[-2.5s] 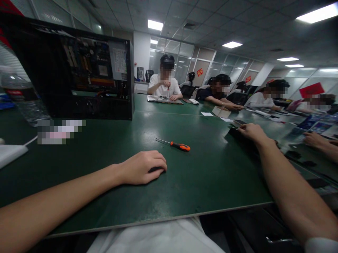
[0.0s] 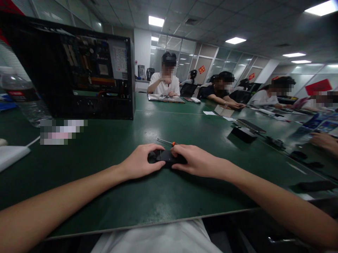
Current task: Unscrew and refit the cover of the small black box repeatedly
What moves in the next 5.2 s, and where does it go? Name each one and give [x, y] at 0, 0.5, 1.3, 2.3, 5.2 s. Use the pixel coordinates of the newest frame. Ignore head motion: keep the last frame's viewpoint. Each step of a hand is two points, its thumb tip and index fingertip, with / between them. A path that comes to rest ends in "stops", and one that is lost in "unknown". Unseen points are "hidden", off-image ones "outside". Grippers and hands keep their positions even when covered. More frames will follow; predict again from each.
orange and black screwdriver: [174, 144] [177, 142] [186, 132] [182, 135] [185, 153]
small black box: [170, 162] [173, 162] [170, 166] [171, 166] [157, 167]
flat black box cover: [169, 155] [173, 155] [170, 159] [170, 159] [157, 162]
left hand: [165, 163]/[166, 150] [171, 161]/[171, 152] [171, 165]/[171, 156] [173, 168]/[171, 157] [165, 176]/[167, 161]
right hand: [174, 166]/[175, 160] [182, 144]/[176, 142] [185, 127]/[181, 127] [183, 131]/[172, 130] [182, 160]/[179, 161]

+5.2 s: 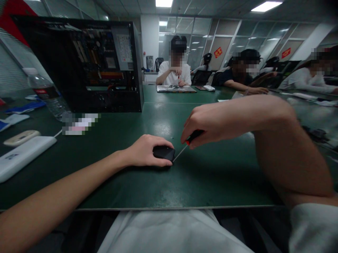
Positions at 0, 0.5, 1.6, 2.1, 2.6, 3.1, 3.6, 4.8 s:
orange and black screwdriver: [190, 140] [206, 142] [203, 142] [192, 140] [191, 150] [185, 144] stops
small black box: [164, 156] [166, 156] [166, 156] [166, 156] [165, 155] [169, 154] [170, 153] [172, 153]
flat black box cover: [164, 151] [166, 152] [166, 151] [166, 151] [166, 150] [169, 147] [170, 147] [172, 147]
left hand: [172, 165]/[174, 150] [173, 166]/[175, 151] [174, 167]/[174, 151] [174, 166]/[175, 150] [171, 166]/[175, 147] [167, 162]/[171, 145] [167, 156]/[168, 144] [172, 157]/[173, 144]
right hand: [189, 149]/[187, 151] [206, 152]/[202, 151] [203, 149]/[199, 150] [192, 146]/[190, 143] [187, 159]/[190, 156] [186, 150]/[179, 144] [190, 147]/[182, 143] [187, 147]/[178, 143]

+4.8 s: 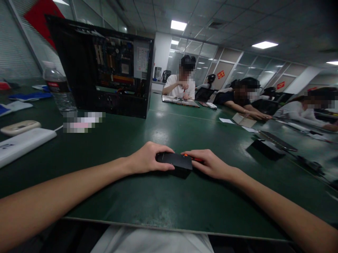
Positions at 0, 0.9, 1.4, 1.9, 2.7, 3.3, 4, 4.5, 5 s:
small black box: [176, 166] [173, 164] [237, 148] [298, 167] [303, 172] stops
flat black box cover: [175, 160] [165, 139] [169, 142] [171, 144] [229, 146] [306, 163] [303, 163] [307, 165] [313, 166]
left hand: [174, 170]/[175, 156] [167, 138]/[166, 142] [169, 144]/[167, 143] [172, 146]/[165, 143] [176, 158]/[174, 158] [176, 159]/[174, 163] [176, 163]/[175, 167] [177, 165]/[175, 170] [177, 167]/[175, 171]
right hand: [190, 162]/[181, 156] [189, 157]/[183, 149] [241, 155]/[236, 139] [290, 168]/[287, 157] [234, 154]/[224, 145] [305, 169]/[301, 165] [305, 169]/[300, 167] [304, 167]/[296, 165] [291, 161]/[283, 157]

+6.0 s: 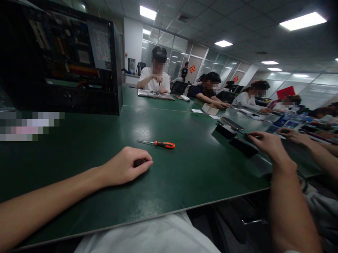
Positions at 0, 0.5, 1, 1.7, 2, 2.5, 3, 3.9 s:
orange and black screwdriver: [160, 144] [160, 144] [160, 144] [160, 144] [160, 144] [166, 135] [165, 129] [163, 127]
small black box: [225, 132] [225, 132] [225, 132] [186, 131] [152, 161] stops
flat black box cover: [227, 128] [227, 128] [227, 128] [186, 126] [152, 156] stops
left hand: [151, 163]/[151, 168] [151, 165]/[150, 169] [152, 166]/[151, 170] [149, 152]/[150, 133] [153, 166]/[156, 145] [158, 162]/[160, 152] [155, 164]/[160, 153] [155, 164]/[160, 153]
right hand: [248, 136]/[247, 136] [245, 138]/[246, 140] [249, 139]/[250, 141] [194, 135]/[196, 131] [162, 166]/[163, 158] [169, 138]/[169, 135] [161, 125]/[167, 121] [158, 121]/[161, 117]

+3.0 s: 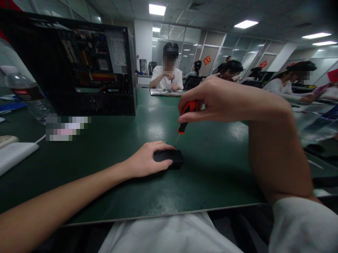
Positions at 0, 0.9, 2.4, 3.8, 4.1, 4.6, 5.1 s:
orange and black screwdriver: [183, 127] [179, 125] [175, 136] [198, 142] [194, 139] [190, 140] [180, 146]
small black box: [170, 161] [170, 161] [168, 161] [168, 163] [168, 163] [170, 164] [172, 169]
flat black box cover: [170, 155] [170, 155] [168, 155] [168, 156] [167, 156] [169, 157] [171, 162]
left hand: [172, 162]/[177, 152] [172, 162]/[177, 151] [164, 165]/[166, 154] [173, 167]/[173, 155] [172, 166]/[172, 155] [173, 167]/[175, 156] [175, 174]/[175, 159]
right hand: [179, 124]/[184, 119] [175, 119]/[177, 115] [175, 133]/[170, 136] [201, 143]/[192, 141] [198, 139]/[190, 137] [192, 143]/[184, 141] [184, 145]/[175, 144]

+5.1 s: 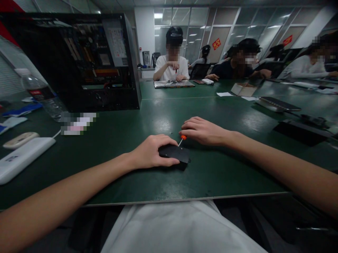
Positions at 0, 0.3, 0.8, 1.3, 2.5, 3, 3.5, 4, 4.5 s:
orange and black screwdriver: [184, 136] [184, 140] [194, 133] [191, 134] hidden [191, 133] stops
small black box: [175, 158] [176, 156] [173, 155] [174, 155] [182, 148] [220, 131] [260, 112] stops
flat black box cover: [175, 153] [176, 150] [173, 150] [174, 150] [164, 128] [166, 128] [174, 137] [261, 104] [260, 106]
left hand: [179, 164]/[179, 149] [179, 163]/[178, 148] [169, 160]/[172, 145] [171, 158]/[172, 146] [161, 125]/[160, 134] [163, 127]/[164, 134] [169, 138]/[170, 139] [171, 142]/[173, 140] [170, 140]/[173, 143]
right hand: [188, 136]/[179, 135] [186, 141]/[179, 139] [194, 137]/[190, 133] [191, 142]/[185, 135] [188, 151]/[179, 136] unknown

